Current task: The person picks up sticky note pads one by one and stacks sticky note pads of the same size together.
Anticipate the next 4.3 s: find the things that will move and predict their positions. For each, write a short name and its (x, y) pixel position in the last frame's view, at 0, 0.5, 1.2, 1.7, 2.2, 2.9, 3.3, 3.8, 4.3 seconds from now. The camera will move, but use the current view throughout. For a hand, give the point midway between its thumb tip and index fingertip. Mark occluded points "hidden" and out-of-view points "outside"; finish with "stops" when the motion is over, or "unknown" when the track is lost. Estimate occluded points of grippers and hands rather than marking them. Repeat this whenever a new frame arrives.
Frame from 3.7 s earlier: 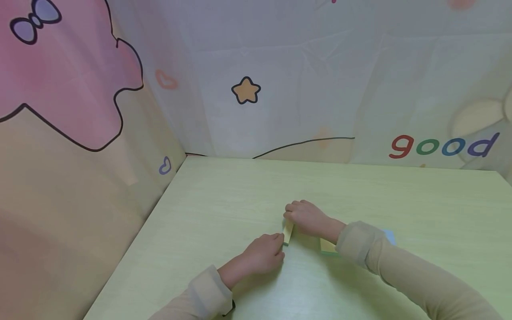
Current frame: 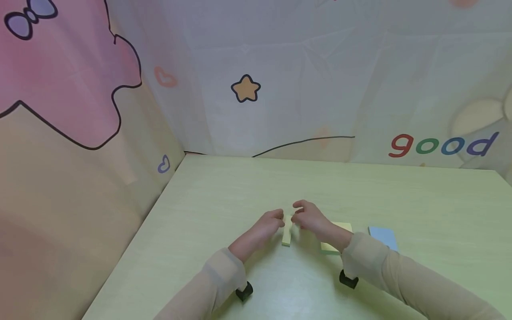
right hand: (291, 210) (291, 239) (292, 240) (291, 240) (291, 240) (294, 236) (294, 216) stops

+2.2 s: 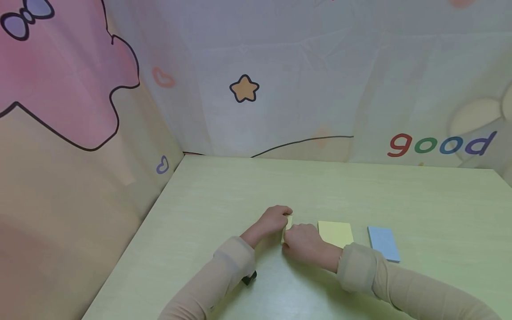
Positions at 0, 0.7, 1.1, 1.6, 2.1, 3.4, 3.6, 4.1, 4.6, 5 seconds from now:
left hand: (288, 212) (284, 210) (279, 214) (280, 221) unknown
right hand: (290, 240) (293, 236) (294, 216) (295, 215) (294, 215) (293, 209) (293, 208) (293, 211) (295, 215) (295, 219)

